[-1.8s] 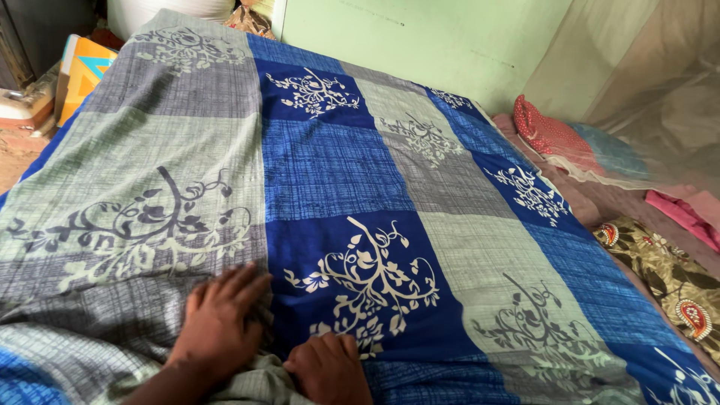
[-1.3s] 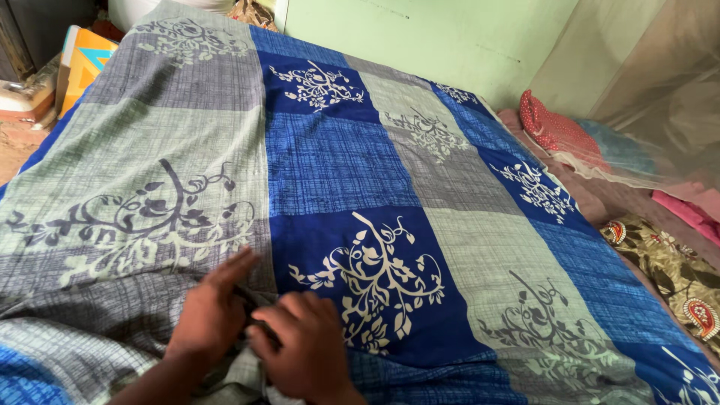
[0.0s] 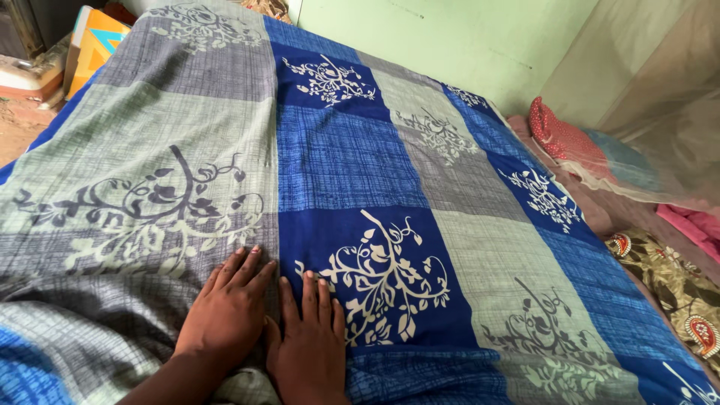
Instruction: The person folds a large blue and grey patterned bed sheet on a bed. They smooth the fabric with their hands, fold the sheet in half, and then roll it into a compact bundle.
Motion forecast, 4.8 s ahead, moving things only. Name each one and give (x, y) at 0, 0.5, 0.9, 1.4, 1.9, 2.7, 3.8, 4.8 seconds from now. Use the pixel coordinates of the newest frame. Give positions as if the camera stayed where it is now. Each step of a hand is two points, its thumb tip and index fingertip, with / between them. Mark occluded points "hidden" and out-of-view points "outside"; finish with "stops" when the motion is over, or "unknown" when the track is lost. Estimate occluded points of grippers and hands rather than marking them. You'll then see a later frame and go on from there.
left hand: (262, 303)/(272, 255) (230, 287)/(236, 234) (206, 319)/(221, 278) (162, 310)/(164, 262) (133, 311)/(134, 256) (123, 299)/(135, 258) (103, 290)/(79, 269) (114, 236)/(107, 231)
right hand: (268, 319)/(288, 278) (226, 330)/(240, 301) (181, 385)/(206, 359) outside outside/(118, 391) outside (165, 368)/(180, 362) (180, 350)/(198, 304)

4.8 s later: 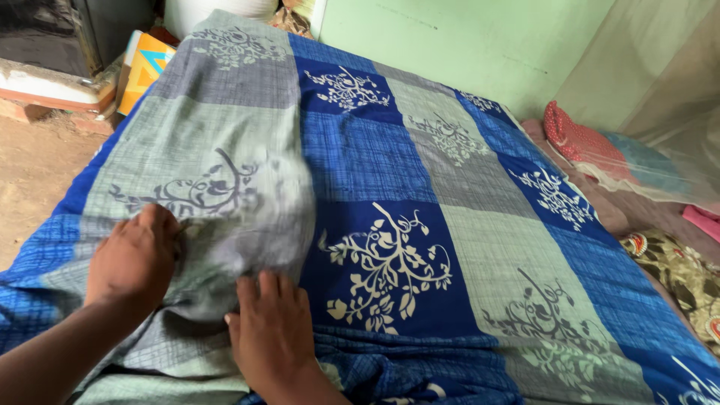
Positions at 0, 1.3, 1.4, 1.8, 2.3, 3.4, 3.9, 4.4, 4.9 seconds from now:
left hand: (172, 230)/(166, 227) (225, 224)/(237, 202) (232, 235)/(238, 208) (252, 269)/(235, 213) (227, 279)/(228, 266) (227, 189)/(218, 194) (228, 186)/(206, 194) (237, 205)/(222, 202) (224, 223)/(210, 193)
right hand: (225, 321)/(239, 285) (278, 286)/(289, 266) (280, 283)/(296, 262) (300, 288)/(325, 261) (312, 315)/(320, 307) (292, 302)/(329, 259) (301, 321)/(308, 299) (246, 304)/(263, 300) (248, 297)/(253, 266)

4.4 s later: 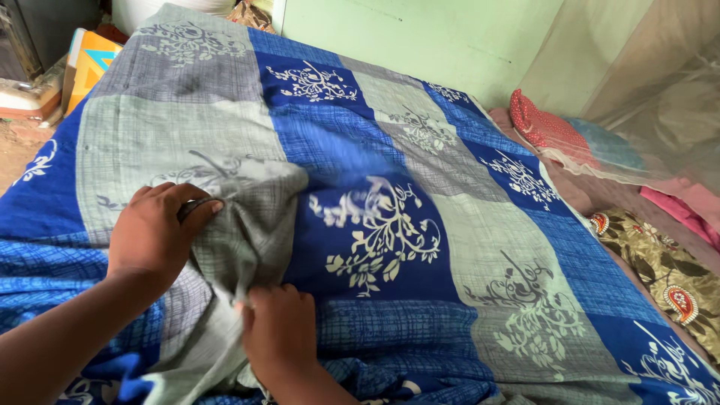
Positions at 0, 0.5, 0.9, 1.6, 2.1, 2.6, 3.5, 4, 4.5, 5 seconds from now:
left hand: (220, 204)/(203, 202) (206, 223)/(189, 194) (217, 291)/(220, 279) (206, 305)/(214, 289) (195, 287)/(203, 271) (183, 287)/(178, 288) (213, 307)/(205, 291) (211, 290)/(189, 293) (232, 302)/(240, 270) (233, 312)/(222, 258)
right hand: (235, 304)/(252, 299) (237, 296)/(240, 265) (194, 353)/(221, 327) (228, 319)/(250, 306) (209, 333)/(215, 324) (188, 322)/(203, 301) (192, 334)/(200, 330) (265, 320)/(260, 285) (266, 316)/(262, 284) (268, 334)/(256, 292)

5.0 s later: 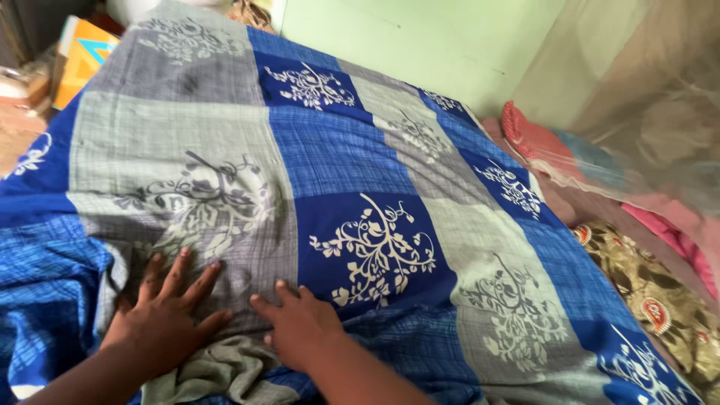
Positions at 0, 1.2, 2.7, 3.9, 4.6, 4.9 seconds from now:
blue and grey patterned bed sheet: (351, 196) (354, 187) (341, 189) (294, 187) (279, 169) (293, 174)
left hand: (226, 318)/(215, 261) (180, 247)/(170, 217) (82, 307)/(59, 254) (39, 292)/(6, 237) outside outside/(8, 265)
right hand: (263, 341)/(250, 297) (239, 247)/(258, 215) (84, 360)/(108, 309) (20, 376)/(74, 307) outside/(50, 335) outside/(49, 332)

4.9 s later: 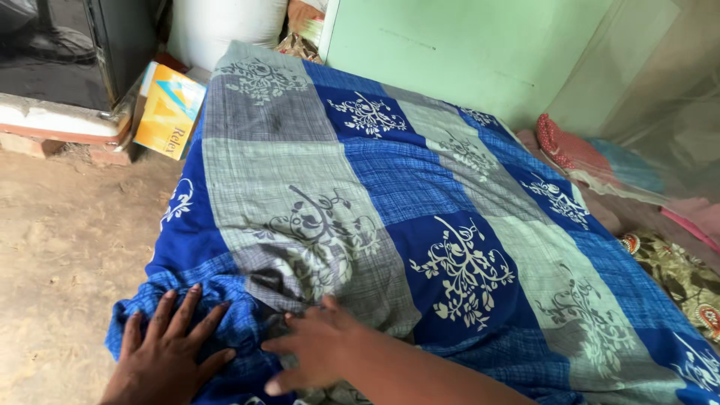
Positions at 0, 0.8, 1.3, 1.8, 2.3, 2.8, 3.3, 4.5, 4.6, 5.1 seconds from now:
blue and grey patterned bed sheet: (419, 218) (430, 216) (410, 201) (372, 180) (384, 177) (413, 191) (417, 194) (381, 173) (382, 173) (370, 155)
left hand: (226, 357)/(221, 298) (264, 292)/(265, 248) (242, 250)/(251, 228) (237, 241)/(237, 214) (242, 236)/(242, 212) (251, 236)/(249, 220) (241, 253)/(247, 236) (242, 171)/(244, 146) (244, 165)/(245, 142) (244, 141)/(250, 125)
right hand: (265, 392)/(261, 347) (289, 300)/(307, 268) (267, 283)/(291, 255) (248, 268)/(270, 240) (252, 257)/(274, 233) (252, 289)/(262, 278) (271, 233)/(279, 255) (243, 198)/(262, 186) (247, 200)/(263, 188) (262, 167)/(269, 180)

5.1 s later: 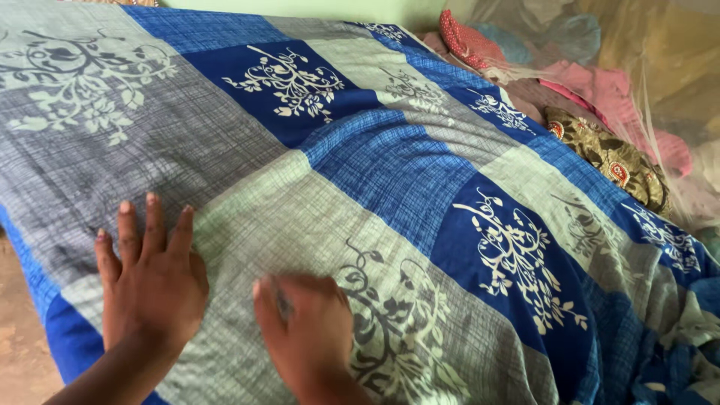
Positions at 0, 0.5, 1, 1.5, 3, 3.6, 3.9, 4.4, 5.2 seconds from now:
blue and grey patterned bed sheet: (441, 211) (447, 195) (441, 194) (426, 181) (406, 153) (411, 145) (412, 142) (414, 142) (379, 119)
left hand: (192, 253)/(182, 210) (216, 238)/(209, 183) (216, 202)/(185, 154) (216, 184)/(200, 156) (162, 136)/(145, 112) (177, 121)/(160, 79) (174, 115)/(154, 77) (159, 127)/(159, 105) (170, 108)/(174, 67)
right hand: (261, 294)/(274, 299) (236, 235)/(247, 204) (220, 248)/(232, 219) (225, 190)/(231, 163) (184, 122)/(202, 106) (194, 127)/(213, 113) (200, 129)/(219, 113) (200, 129)/(218, 118) (182, 86)/(200, 75)

